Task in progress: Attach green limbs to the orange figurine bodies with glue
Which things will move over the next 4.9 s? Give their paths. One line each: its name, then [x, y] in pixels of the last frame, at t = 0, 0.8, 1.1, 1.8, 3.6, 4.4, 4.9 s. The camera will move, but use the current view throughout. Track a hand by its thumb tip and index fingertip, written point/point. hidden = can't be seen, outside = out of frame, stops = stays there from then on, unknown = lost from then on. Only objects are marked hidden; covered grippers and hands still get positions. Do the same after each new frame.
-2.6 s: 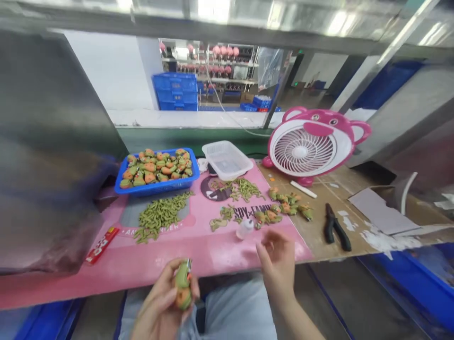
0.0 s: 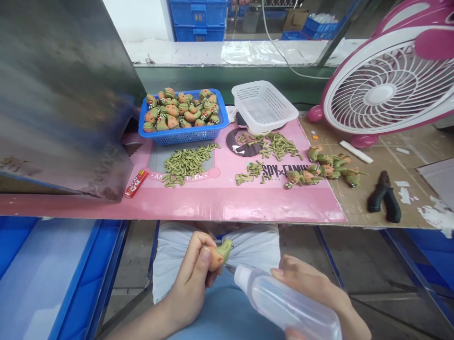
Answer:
orange and green figurine body: [219, 255] [218, 252] [218, 253] [216, 250] hidden [209, 272] [211, 272]
clear glue bottle: [285, 302] [285, 299] [283, 298] [276, 292] [204, 199] stops
small green limb: hidden hidden hidden hidden [228, 172] [217, 270] [217, 272]
right hand: [291, 328]/[276, 274] [296, 323]/[281, 273] [288, 319]/[276, 269] [278, 303]/[268, 267] [224, 170]/[223, 172] [215, 268]/[219, 270] [217, 268]/[219, 274]

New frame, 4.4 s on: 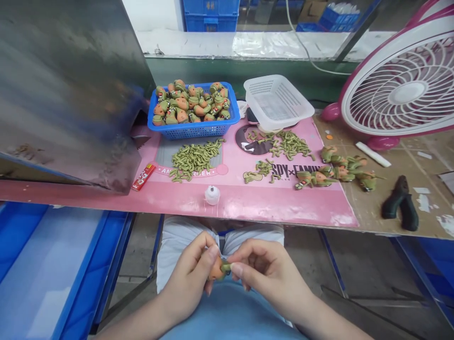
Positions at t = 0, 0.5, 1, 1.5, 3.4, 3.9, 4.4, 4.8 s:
orange and green figurine body: [218, 269] [219, 270] [216, 256] [225, 261] [207, 248] [213, 257] stops
clear glue bottle: [212, 196] [212, 196] [212, 196] [212, 196] hidden hidden [283, 301] [281, 300]
small green limb: [226, 268] [226, 269] [220, 253] [235, 283] [205, 231] [212, 240] stops
left hand: [222, 242]/[217, 263] [223, 242]/[217, 264] [209, 232]/[215, 249] [230, 289]/[230, 256] [199, 233]/[213, 262] [203, 247]/[220, 267] stops
right hand: [226, 266]/[228, 268] [226, 266]/[227, 271] [241, 249]/[232, 228] [237, 249]/[237, 260] unknown

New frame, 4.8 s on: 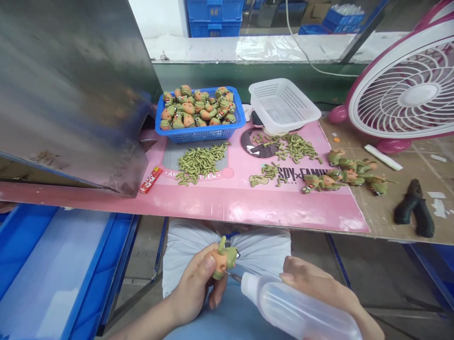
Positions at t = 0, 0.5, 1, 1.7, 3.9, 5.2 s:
orange and green figurine body: [223, 261] [224, 259] [225, 259] [224, 258] [209, 239] [243, 255]
clear glue bottle: [298, 308] [300, 303] [297, 302] [293, 301] [236, 192] [236, 192]
small green limb: [222, 244] [221, 243] [223, 244] [224, 243] [202, 224] hidden
left hand: [213, 252]/[230, 271] [212, 251]/[229, 270] [214, 251]/[231, 270] [216, 252]/[222, 273] [201, 230]/[207, 256] [222, 229]/[235, 268]
right hand: outside/[290, 279] [312, 329]/[292, 276] unknown

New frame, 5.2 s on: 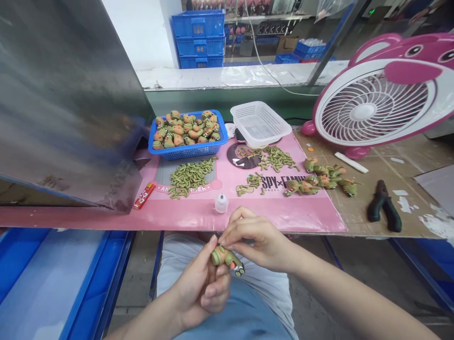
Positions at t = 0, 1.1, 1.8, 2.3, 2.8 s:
orange and green figurine body: [227, 260] [223, 261] [274, 211] [283, 194] [283, 194]
left hand: [211, 239]/[219, 272] [214, 232]/[216, 273] [234, 241]/[233, 268] [177, 150]/[181, 153] [175, 129]/[169, 124]
right hand: [225, 246]/[222, 251] [216, 251]/[216, 251] [278, 217]/[277, 219] [222, 212]/[230, 195] [220, 213]/[215, 204]

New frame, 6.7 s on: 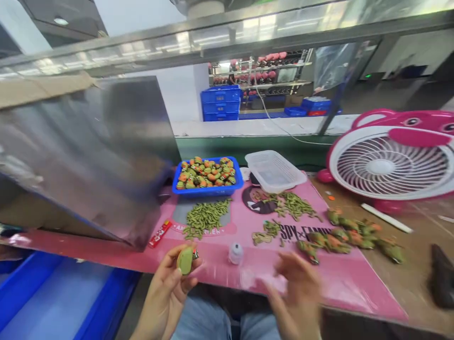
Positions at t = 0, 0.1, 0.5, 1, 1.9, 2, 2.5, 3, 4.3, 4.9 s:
clear glue bottle: [236, 253] [236, 253] [249, 251] [311, 326] outside outside outside outside outside [217, 248]
orange and green figurine body: [187, 260] [194, 264] [220, 306] outside [238, 322] [237, 321] [238, 322] [239, 323] [234, 315] [167, 264]
left hand: [185, 264]/[185, 248] [191, 268]/[189, 250] [219, 303]/[221, 285] outside/[253, 320] outside/[246, 301] outside/[245, 298] outside/[245, 297] outside/[246, 300] [233, 333]/[242, 293] [168, 269]/[166, 256]
right hand: [252, 263]/[259, 242] [247, 263]/[256, 241] [247, 257]/[246, 248] [322, 335]/[302, 307] outside outside outside outside/[300, 339] outside/[286, 332] [217, 263]/[217, 245]

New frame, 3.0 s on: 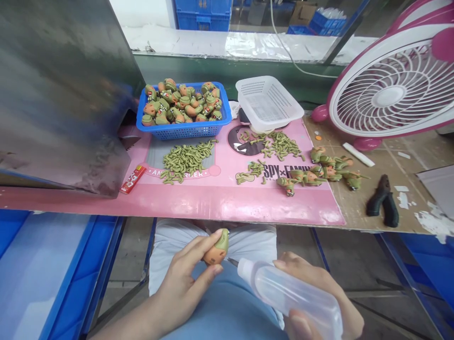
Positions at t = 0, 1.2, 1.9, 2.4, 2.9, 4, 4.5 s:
clear glue bottle: [289, 296] [271, 281] [196, 190] stops
orange and green figurine body: [217, 248] [213, 243] [141, 210] [146, 223] [175, 256] [217, 261] [210, 263]
small green limb: hidden hidden hidden hidden [221, 201] [225, 281] [217, 253]
left hand: [217, 262]/[225, 231] [212, 256]/[221, 226] [141, 215]/[139, 203] [146, 229]/[146, 210] [176, 269]/[179, 235] [208, 281]/[236, 246] [214, 274]/[217, 241]
right hand: [292, 308]/[281, 262] [272, 286]/[266, 255] [196, 203]/[196, 188] [195, 166]/[199, 163] [216, 200]/[214, 201] [228, 286]/[224, 293] [224, 239]/[226, 268]

